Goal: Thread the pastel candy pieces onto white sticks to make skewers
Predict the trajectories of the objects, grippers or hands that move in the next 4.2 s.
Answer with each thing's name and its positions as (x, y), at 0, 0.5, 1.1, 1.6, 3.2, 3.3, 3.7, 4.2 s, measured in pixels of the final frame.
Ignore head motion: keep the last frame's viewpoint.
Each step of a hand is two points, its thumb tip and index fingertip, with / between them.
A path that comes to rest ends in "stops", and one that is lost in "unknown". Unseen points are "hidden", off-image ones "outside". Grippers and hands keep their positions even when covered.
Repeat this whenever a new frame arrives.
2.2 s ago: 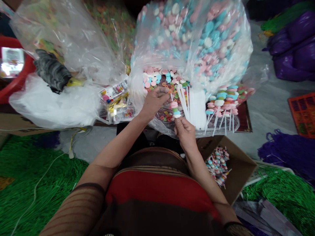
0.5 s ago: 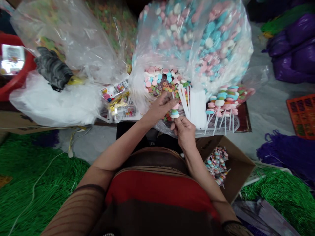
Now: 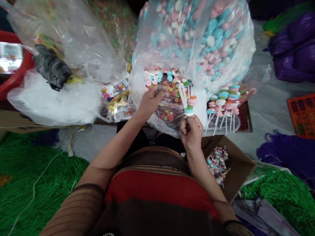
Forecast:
white stick with stacked candies: (190, 107) (186, 108) (179, 107) (177, 108) (175, 108) (175, 108) (170, 104) (171, 104)
orange gummy ring: (193, 98) (188, 99) (178, 98) (175, 99) (173, 100) (172, 101) (166, 97) hidden
left hand: (165, 90)/(166, 92) (174, 99)/(174, 101) (176, 86)/(172, 89) (170, 88)/(167, 89) (174, 94)/(174, 98) (173, 94)/(173, 99) (165, 87)/(166, 96) (173, 92)/(172, 96)
right hand: (189, 114)/(185, 119) (185, 115)/(182, 119) (179, 113)/(177, 119) (178, 114)/(174, 118) (177, 114)/(174, 118) (177, 114)/(174, 119) (174, 116)/(174, 117) (177, 114)/(174, 118)

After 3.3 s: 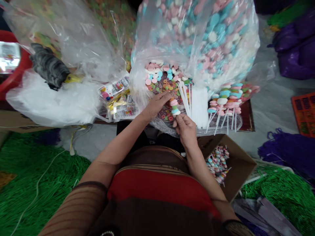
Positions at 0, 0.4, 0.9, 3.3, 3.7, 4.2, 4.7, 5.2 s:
white stick with stacked candies: (175, 108) (169, 103) (171, 103) (171, 105) (170, 104) (172, 103) (174, 101) (177, 103)
orange gummy ring: (172, 100) (166, 96) hidden hidden hidden hidden (172, 93) (175, 94)
left hand: (173, 92)/(173, 98) (165, 86)/(166, 95) (173, 91)/(172, 95) (172, 90)/(175, 98) (172, 88)/(172, 98) (171, 89)/(170, 98) unknown
right hand: (177, 114)/(174, 118) (174, 115)/(174, 116) (177, 113)/(174, 118) (174, 116)/(169, 122) (171, 116)/(169, 123) (175, 113)/(170, 117) (176, 112)/(171, 112) (178, 115)/(173, 113)

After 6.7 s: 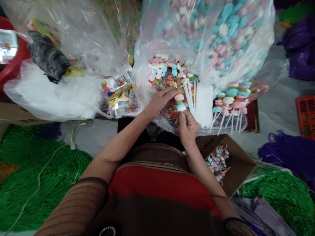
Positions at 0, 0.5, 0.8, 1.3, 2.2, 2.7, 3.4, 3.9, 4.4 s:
left hand: (178, 89)/(179, 93) (175, 85)/(178, 92) (177, 88)/(178, 93) (175, 87)/(179, 92) (174, 88)/(177, 93) (175, 83)/(180, 93) (178, 89)/(181, 85) (179, 90)/(180, 79) (177, 90)/(178, 80)

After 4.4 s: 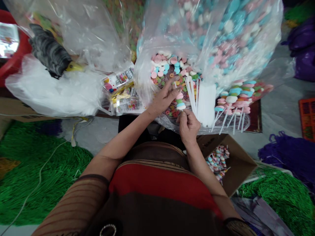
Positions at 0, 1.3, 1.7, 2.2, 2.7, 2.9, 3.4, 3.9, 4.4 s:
left hand: (179, 88)/(181, 78) (180, 87)/(179, 97) (181, 86)/(179, 97) (181, 85)/(179, 97) (181, 86)/(179, 98) (181, 86)/(178, 98) (181, 86)/(180, 97) (180, 86)/(180, 97) (181, 84)/(177, 98)

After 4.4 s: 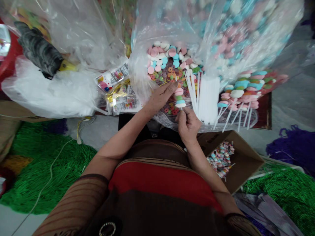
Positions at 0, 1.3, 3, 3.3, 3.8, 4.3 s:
white stick with stacked candies: (180, 98) (180, 98) (179, 99) (178, 98) (178, 97) (196, 89)
orange gummy ring: (179, 88) (179, 86) (177, 87) (175, 88) (176, 87) (197, 74)
right hand: (181, 112)/(177, 108) (182, 112)/(177, 108) (181, 113)/(177, 109) (182, 113)/(177, 108) (180, 112)/(176, 107) (194, 106)/(189, 104)

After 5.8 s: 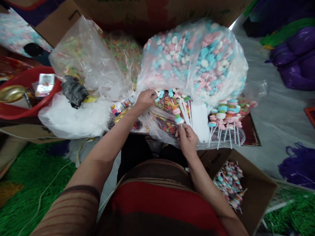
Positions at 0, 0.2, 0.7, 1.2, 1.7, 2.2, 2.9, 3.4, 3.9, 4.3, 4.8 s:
white stick with stacked candies: (178, 116) (178, 116) (187, 105) (179, 104) (183, 105) (181, 115) (172, 127) (175, 127) (174, 128) stops
orange gummy ring: (175, 108) (176, 107) (188, 93) (177, 93) (183, 94) (177, 105) (168, 120) (171, 119) (169, 120) stops
blue and pink marshmallow: hidden hidden (166, 104) (174, 116) (175, 116) (167, 113) (164, 112) stops
left hand: (155, 96)/(156, 98) (156, 98)/(155, 100) (164, 102)/(163, 103) (173, 111)/(171, 115) (175, 117)/(172, 115) (170, 112)/(166, 108) (162, 107)/(164, 105) (166, 111)/(164, 109) (164, 110)/(162, 110) stops
right hand: (179, 126)/(176, 124) (181, 126)/(177, 124) (182, 115)/(182, 117) (177, 117)/(175, 116) (176, 115)/(176, 118) (182, 124)/(177, 128) (176, 135)/(174, 141) (178, 135)/(176, 142) (177, 136)/(176, 142) stops

